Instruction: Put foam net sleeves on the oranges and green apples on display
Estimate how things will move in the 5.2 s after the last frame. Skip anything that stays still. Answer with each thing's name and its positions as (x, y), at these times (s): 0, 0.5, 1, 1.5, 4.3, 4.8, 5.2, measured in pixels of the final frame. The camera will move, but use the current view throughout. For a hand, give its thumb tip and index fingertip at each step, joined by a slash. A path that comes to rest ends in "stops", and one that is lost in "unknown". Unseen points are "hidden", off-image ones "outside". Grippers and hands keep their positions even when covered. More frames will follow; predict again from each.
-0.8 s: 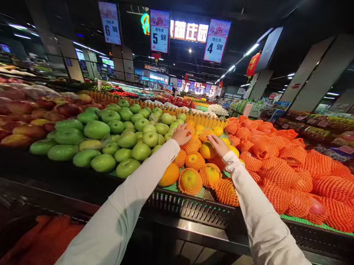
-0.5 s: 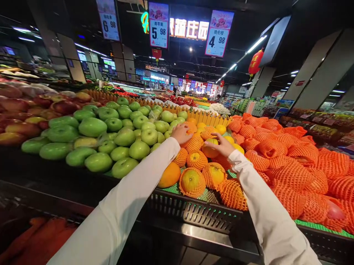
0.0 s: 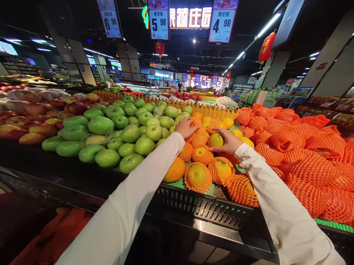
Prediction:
orange foam net sleeve: hidden (215, 125) (218, 123) (215, 133) (218, 143) stops
left hand: (197, 126)/(195, 123) (209, 125)/(212, 125) (202, 123)/(211, 116) (215, 131)/(219, 134) (209, 146)/(211, 146) unknown
right hand: (209, 150)/(210, 131) (216, 127)/(220, 122) (216, 130)/(220, 121) (212, 136)/(214, 133) (228, 134)/(224, 140) (220, 146)/(218, 139) (218, 151)/(218, 136)

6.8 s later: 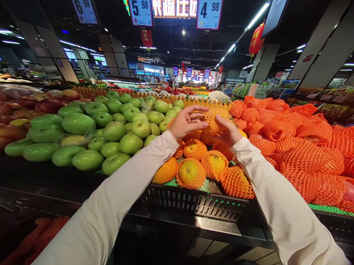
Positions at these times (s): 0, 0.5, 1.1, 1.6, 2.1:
yellowish orange: (216, 122) (218, 117) (213, 123) (216, 120) (247, 108)
orange foam net sleeve: (214, 121) (217, 116) (209, 123) (212, 120) (249, 106)
left hand: (211, 126)/(208, 112) (209, 121)/(202, 118) (202, 109)/(199, 119) (202, 112)/(199, 123) (199, 120)/(196, 124)
right hand: (213, 115)/(208, 115) (215, 117)/(217, 110) (204, 139)/(214, 106) (213, 123)/(223, 107) (246, 100)/(250, 103)

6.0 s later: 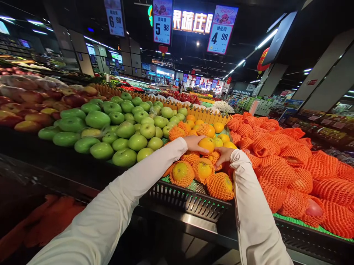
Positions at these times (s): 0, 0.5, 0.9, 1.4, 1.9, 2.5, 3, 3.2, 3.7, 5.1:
orange foam net sleeve: hidden hidden hidden (208, 127) (203, 130) (207, 134) (207, 138) (209, 137) (205, 141) (208, 144)
left hand: (210, 153)/(209, 142) (186, 120)/(187, 119) (185, 128)/(185, 129) (203, 137)/(208, 123) (196, 135)/(201, 125) (202, 140)/(207, 128) (197, 133)/(199, 131) (202, 132)/(203, 131) (202, 139)/(200, 134) (205, 139)/(197, 140)
right hand: (215, 168)/(207, 153) (211, 153)/(213, 146) (220, 156)/(223, 156) (223, 158)/(224, 158) unknown

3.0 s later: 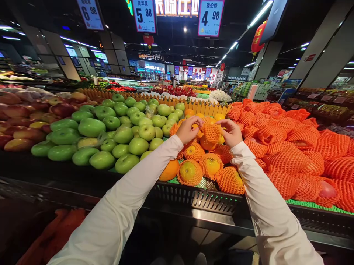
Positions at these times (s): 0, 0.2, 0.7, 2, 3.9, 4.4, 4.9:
round orange: (209, 144) (209, 144) (209, 144) (209, 144) (208, 141) (214, 130) (220, 127)
orange foam net sleeve: (211, 132) (212, 132) (209, 136) (211, 138) (208, 140) (215, 129) (219, 126)
left hand: (199, 129)/(202, 126) (204, 127)/(205, 125) (205, 134)/(203, 129) (207, 133)/(200, 135) (200, 131)/(197, 133) (209, 128)/(205, 128) (213, 144)/(210, 141)
right hand: (214, 127)/(216, 125) (214, 127)/(216, 125) (210, 131)/(208, 127) (215, 131)/(222, 134) (207, 143)/(211, 140) (220, 120)/(214, 123) (233, 115)/(217, 117)

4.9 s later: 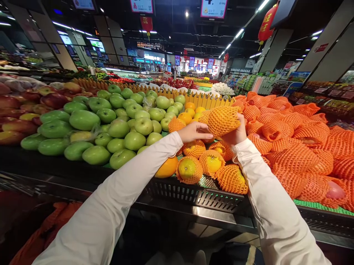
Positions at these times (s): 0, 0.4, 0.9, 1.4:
round orange: (223, 121) (220, 121) (209, 122) (216, 120)
orange foam net sleeve: (222, 121) (217, 121) (209, 122) (216, 119)
left hand: (215, 140)/(211, 137) (209, 135)/(209, 117) (211, 137)/(207, 111) (211, 137)/(211, 107)
right hand: (238, 108)/(219, 110) (228, 109)/(217, 113) (227, 109)/(210, 117) (211, 127)/(223, 111)

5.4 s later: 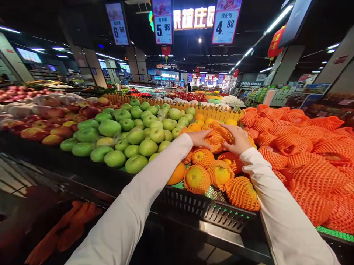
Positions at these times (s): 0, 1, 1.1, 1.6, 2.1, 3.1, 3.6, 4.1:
large smooth orange: (175, 172) (175, 172) (175, 172) (175, 172) (175, 171) (201, 133) (203, 138) (202, 140)
orange foam net sleeve: hidden (209, 128) (208, 128) (211, 134) (218, 123) (222, 124) (216, 120) (216, 131)
left hand: (209, 148)/(213, 131) (195, 121)/(202, 122) (195, 122)/(203, 124) (205, 126)/(213, 125) (176, 184)/(177, 163) (205, 141)/(204, 127) (212, 131)/(206, 125) (213, 130)/(210, 129)
right hand: (224, 143)/(220, 128) (241, 122)/(242, 123) (244, 115)/(244, 117) (213, 130)/(217, 126) (224, 125)/(231, 119) (229, 124)/(233, 120) (222, 120)/(228, 118) (217, 122)/(215, 125)

